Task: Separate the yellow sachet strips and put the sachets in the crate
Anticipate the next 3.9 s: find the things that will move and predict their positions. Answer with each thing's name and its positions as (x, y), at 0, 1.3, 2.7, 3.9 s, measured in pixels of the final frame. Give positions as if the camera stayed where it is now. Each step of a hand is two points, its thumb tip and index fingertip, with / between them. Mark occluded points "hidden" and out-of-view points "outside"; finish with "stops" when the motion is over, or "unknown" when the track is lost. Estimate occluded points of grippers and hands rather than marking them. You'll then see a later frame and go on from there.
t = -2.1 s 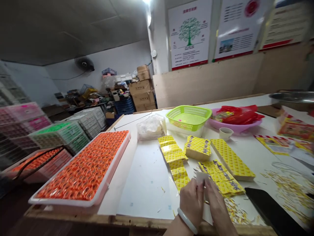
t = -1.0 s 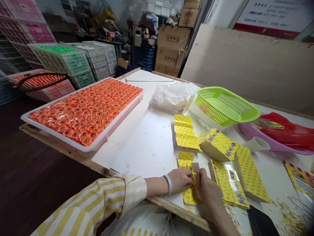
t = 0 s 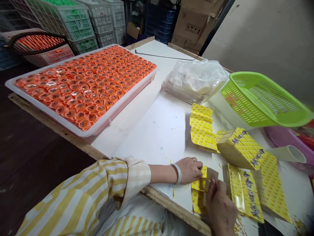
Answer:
long yellow creased card strip: (199, 189) (196, 192) (203, 191) (210, 195)
yellow slotted card with blue lettering: (211, 182) (207, 182) (204, 189) (203, 188)
left hand: (201, 178)/(197, 177) (199, 178)/(209, 167) (205, 205)/(212, 170) (196, 193)/(194, 187)
right hand: (211, 181)/(214, 185) (202, 178)/(206, 180) (200, 207)/(196, 206) (211, 199)/(207, 191)

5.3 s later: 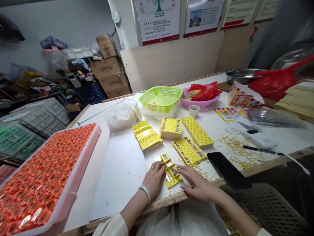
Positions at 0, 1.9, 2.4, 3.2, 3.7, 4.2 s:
long yellow creased card strip: (170, 172) outside hidden hidden hidden hidden
yellow slotted card with blue lettering: (171, 170) outside hidden hidden hidden hidden
long yellow creased card strip: (146, 134) hidden hidden (166, 174) (162, 176) (164, 195)
yellow slotted card with blue lettering: (190, 150) (190, 150) (190, 150) (190, 150) (187, 147) (173, 171)
right hand: (185, 185)/(175, 171) outside unknown

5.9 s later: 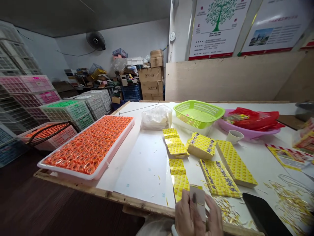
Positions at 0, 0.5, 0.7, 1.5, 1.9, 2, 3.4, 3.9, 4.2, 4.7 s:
long yellow creased card strip: (180, 178) (182, 187) (185, 186) (185, 190) (185, 190) (183, 189) (179, 190) stops
yellow slotted card with blue lettering: (198, 203) (211, 197) (200, 199) (197, 199) (197, 199) (194, 198) (190, 196) stops
left hand: (194, 204)/(189, 195) (177, 179)/(172, 175) (177, 181)/(173, 175) (186, 191)/(190, 184) (185, 192)/(187, 184) (188, 179)/(188, 173) (180, 171)/(182, 170) (179, 169)/(181, 171) (179, 168)/(178, 169) (180, 167)/(181, 171)
right hand: (200, 208)/(202, 194) (208, 188)/(206, 188) (197, 184)/(197, 186) (198, 184)/(197, 189) (197, 184)/(195, 191) (195, 184)/(195, 192) (192, 185)/(193, 193) stops

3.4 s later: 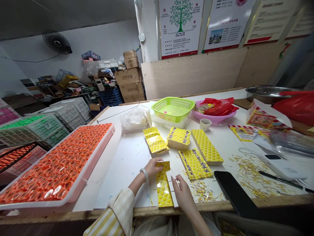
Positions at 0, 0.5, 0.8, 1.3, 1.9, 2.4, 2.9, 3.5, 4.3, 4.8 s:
long yellow creased card strip: (164, 185) (164, 185) (163, 183) (164, 183) (164, 182) (166, 183) (177, 190) (179, 189) (176, 189) (176, 182)
yellow slotted card with blue lettering: (173, 188) (173, 189) (173, 189) (173, 189) (173, 189) (173, 190) (176, 169) (174, 172) (170, 170) (169, 167)
left hand: (162, 167)/(164, 165) (161, 165)/(163, 167) (161, 164)/(161, 165) (160, 164)/(163, 167) (159, 161)/(155, 162) (166, 180)/(162, 161) (170, 171)/(169, 172) (169, 173)/(167, 168) (167, 179)/(166, 174) (170, 177)/(170, 180)
right hand: (172, 177)/(174, 185) (172, 178)/(174, 185) (172, 178)/(174, 185) (171, 178)/(174, 185) (171, 178)/(174, 185) (170, 180)/(174, 187) (174, 165)/(177, 168) (173, 169)/(175, 170) (171, 170)/(171, 169) (168, 166)/(170, 169)

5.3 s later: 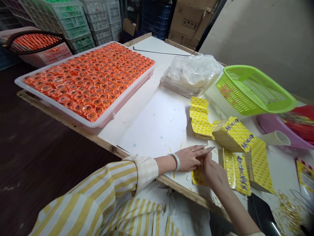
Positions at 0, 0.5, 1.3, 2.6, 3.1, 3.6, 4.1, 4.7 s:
long yellow creased card strip: (199, 172) (199, 173) (204, 171) (203, 175) (200, 179) (202, 179) (201, 178) (206, 181)
yellow slotted card with blue lettering: (206, 161) (207, 172) (206, 166) (203, 168) (201, 172) (203, 172) (202, 171) (208, 175)
left hand: (198, 167)/(199, 165) (200, 170)/(198, 169) (201, 167)/(206, 161) (202, 171)/(206, 170) (201, 177)/(202, 176) (200, 179)/(203, 175) (199, 181)/(201, 177) (200, 176)/(206, 170)
right hand: (201, 159)/(204, 155) (204, 174)/(205, 182) (210, 179)/(206, 182) (210, 183)/(206, 171) (206, 186)/(201, 181) (209, 181)/(205, 177) (208, 182)/(204, 175) (212, 183)/(207, 181)

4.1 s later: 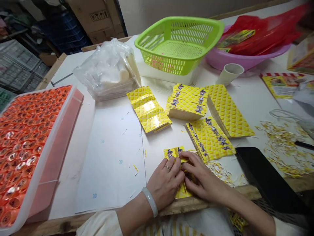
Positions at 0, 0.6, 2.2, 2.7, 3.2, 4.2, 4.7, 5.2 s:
long yellow creased card strip: (179, 176) (182, 178) (242, 232) outside hidden hidden hidden hidden
yellow slotted card with blue lettering: (177, 166) (181, 170) (243, 228) outside hidden hidden hidden hidden
long yellow creased card strip: (148, 109) (148, 109) (148, 109) (154, 108) (180, 193) hidden hidden hidden
yellow slotted card with blue lettering: (210, 138) (210, 138) (210, 138) (210, 138) (210, 138) (191, 150) (191, 196) (189, 191)
left hand: (179, 179)/(180, 173) (176, 176)/(178, 165) (146, 115)/(126, 111) (154, 109)/(145, 116) (160, 171)/(148, 173) (165, 210)/(143, 150) outside/(170, 173) outside/(168, 171)
right hand: (187, 175)/(179, 171) (188, 177)/(182, 178) (242, 225)/(239, 229) outside unknown

